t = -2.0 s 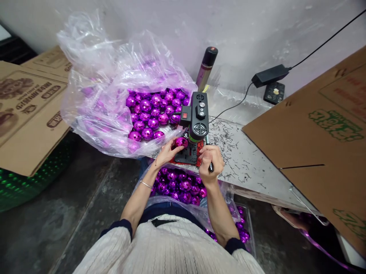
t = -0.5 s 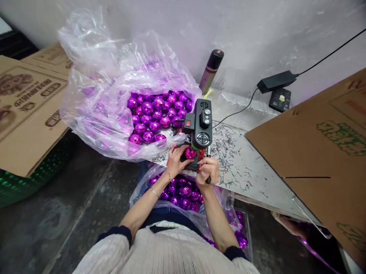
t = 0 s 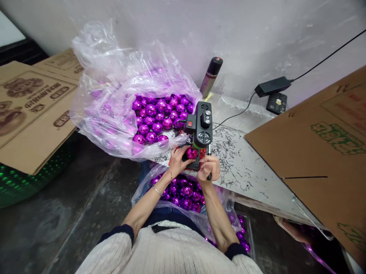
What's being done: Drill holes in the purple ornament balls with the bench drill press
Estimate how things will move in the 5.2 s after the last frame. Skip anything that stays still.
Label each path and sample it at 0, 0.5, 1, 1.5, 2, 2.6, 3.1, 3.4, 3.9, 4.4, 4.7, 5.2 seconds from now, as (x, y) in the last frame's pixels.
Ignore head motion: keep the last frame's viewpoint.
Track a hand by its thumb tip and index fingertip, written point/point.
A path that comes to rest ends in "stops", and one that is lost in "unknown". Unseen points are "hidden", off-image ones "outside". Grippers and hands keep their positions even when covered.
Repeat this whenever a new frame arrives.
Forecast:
purple ornament ball: (192, 153) (181, 185) (178, 191) hidden hidden hidden hidden hidden hidden hidden hidden hidden
purple ornament ball: (163, 140) (163, 140) (163, 140) (163, 144) (163, 137) (181, 154) (187, 153) (188, 155) (185, 152) (185, 149) (189, 154) (191, 153)
black drill press lever handle: (209, 172) (212, 173) (211, 173) (211, 173) (210, 173) (215, 172) (215, 171) (217, 171) (221, 167) (220, 168) (220, 169) (217, 171)
left hand: (193, 160)/(190, 147) (183, 193)/(184, 178) (174, 164)/(174, 165) (159, 149)/(169, 144) (158, 130)/(165, 132) (188, 158)/(182, 148) (190, 158)/(188, 147) (192, 160)/(190, 148) (189, 158)/(186, 147) (186, 155)/(185, 143) (191, 160)/(189, 147) (194, 160)/(191, 146)
right hand: (204, 167)/(198, 170) (210, 161)/(202, 167) (208, 163)/(200, 167) (206, 164)/(200, 168) (207, 164)/(200, 168) (210, 160)/(204, 167) (209, 160)/(204, 167) (211, 159)/(204, 166) (215, 154)/(207, 162) (214, 155)/(208, 163) (213, 156)/(206, 163) (210, 160)/(204, 165)

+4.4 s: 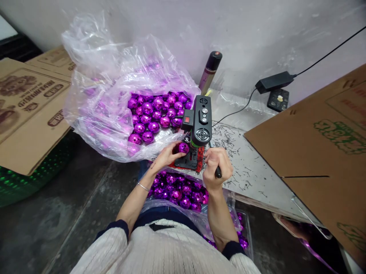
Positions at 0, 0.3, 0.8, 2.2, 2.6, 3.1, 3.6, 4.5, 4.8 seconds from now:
purple ornament ball: (184, 148) (187, 152) (189, 152) (187, 155) hidden hidden hidden hidden hidden
purple ornament ball: (147, 137) (147, 137) (147, 137) (147, 137) (147, 137) (153, 130) (183, 149) (189, 152) (190, 151)
black drill press lever handle: (217, 168) (217, 169) (214, 171) (217, 168) (211, 171) (212, 171) (218, 167) (206, 173) (205, 173)
left hand: (185, 154)/(183, 142) (190, 159)/(187, 145) (192, 159)/(190, 145) (192, 165)/(188, 148) (169, 166)/(166, 154) (156, 132)/(151, 126) (187, 154)/(182, 144) (192, 158)/(186, 145) (191, 157)/(187, 145)
right hand: (211, 155)/(205, 163) (210, 156)/(203, 163) (208, 159)/(201, 165) (212, 156)/(203, 165) (209, 159)/(200, 167) (209, 158)/(201, 166) (212, 154)/(204, 161) (202, 166)/(196, 167) (202, 167)/(197, 167)

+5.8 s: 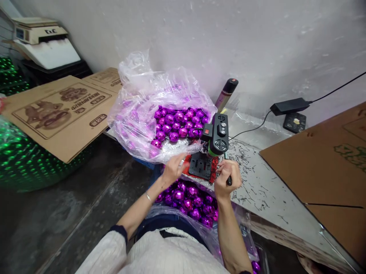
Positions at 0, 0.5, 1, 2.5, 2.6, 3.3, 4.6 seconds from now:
purple ornament ball: (174, 137) (180, 137) (196, 159) (203, 162) (204, 162) (196, 198) hidden
purple ornament ball: (183, 132) (183, 132) (183, 132) (183, 132) (183, 132) (183, 132) (190, 161)
black drill press lever handle: (228, 177) (231, 177) (236, 174) (221, 181) (222, 181) (229, 178) (227, 178)
left hand: (187, 167)/(186, 155) (183, 140)/(181, 133) (200, 165)/(195, 153) (205, 168)/(203, 155) (205, 168)/(203, 155) (198, 210)/(199, 187) (194, 167)/(188, 153)
right hand: (226, 166)/(217, 173) (228, 164)/(220, 172) (230, 160)/(222, 167) (218, 174)/(212, 175) (218, 174)/(212, 175) (227, 166)/(219, 172) (224, 167)/(217, 173)

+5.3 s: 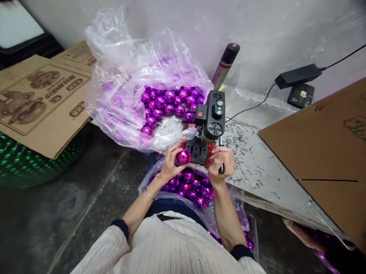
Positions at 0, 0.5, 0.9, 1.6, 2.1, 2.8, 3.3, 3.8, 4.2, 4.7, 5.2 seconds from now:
purple ornament ball: (184, 157) (192, 146) (196, 146) (199, 147) (199, 146) (198, 148) (187, 176) hidden hidden hidden hidden
purple ornament ball: (189, 117) (189, 117) (189, 117) (189, 117) (189, 117) (189, 117) (189, 117) (191, 116) (176, 136) (195, 145) (199, 146)
black drill press lever handle: (221, 165) (221, 165) (220, 166) (217, 168) (215, 172) (229, 167) (225, 169) (222, 169) (223, 168) (222, 168) (221, 172)
left hand: (189, 163)/(182, 149) (196, 151)/(190, 139) (199, 152)/(197, 139) (201, 154)/(197, 139) (201, 154)/(197, 140) (201, 158)/(196, 141) (193, 174)/(192, 159) (192, 120)/(191, 111) (177, 137)/(175, 130) (198, 152)/(194, 139) (201, 153)/(199, 139)
right hand: (219, 154)/(211, 159) (220, 153)/(212, 158) (220, 153)/(212, 158) (216, 155)/(209, 158) (213, 160)/(207, 161) (224, 151)/(214, 158) (221, 153)/(212, 160) stops

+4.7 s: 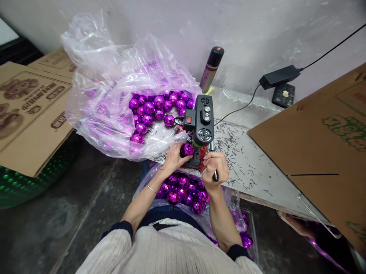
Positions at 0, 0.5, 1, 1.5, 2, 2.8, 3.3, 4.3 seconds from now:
black drill press lever handle: (215, 171) (214, 175) (209, 177) (211, 177) (209, 177) (208, 175) (221, 164) (218, 161)
left hand: (190, 156)/(186, 144) (194, 158)/(190, 143) (194, 158)/(190, 144) (194, 159)/(190, 144) (194, 159)/(190, 144) (194, 159)/(190, 144) (193, 163)/(188, 146) (159, 169)/(154, 163)
right hand: (209, 161)/(203, 166) (209, 161)/(203, 166) (206, 166)/(199, 168) (207, 165)/(200, 168) (206, 166)/(199, 168) (205, 167)/(198, 168) (212, 153)/(205, 158) (178, 191)/(180, 180)

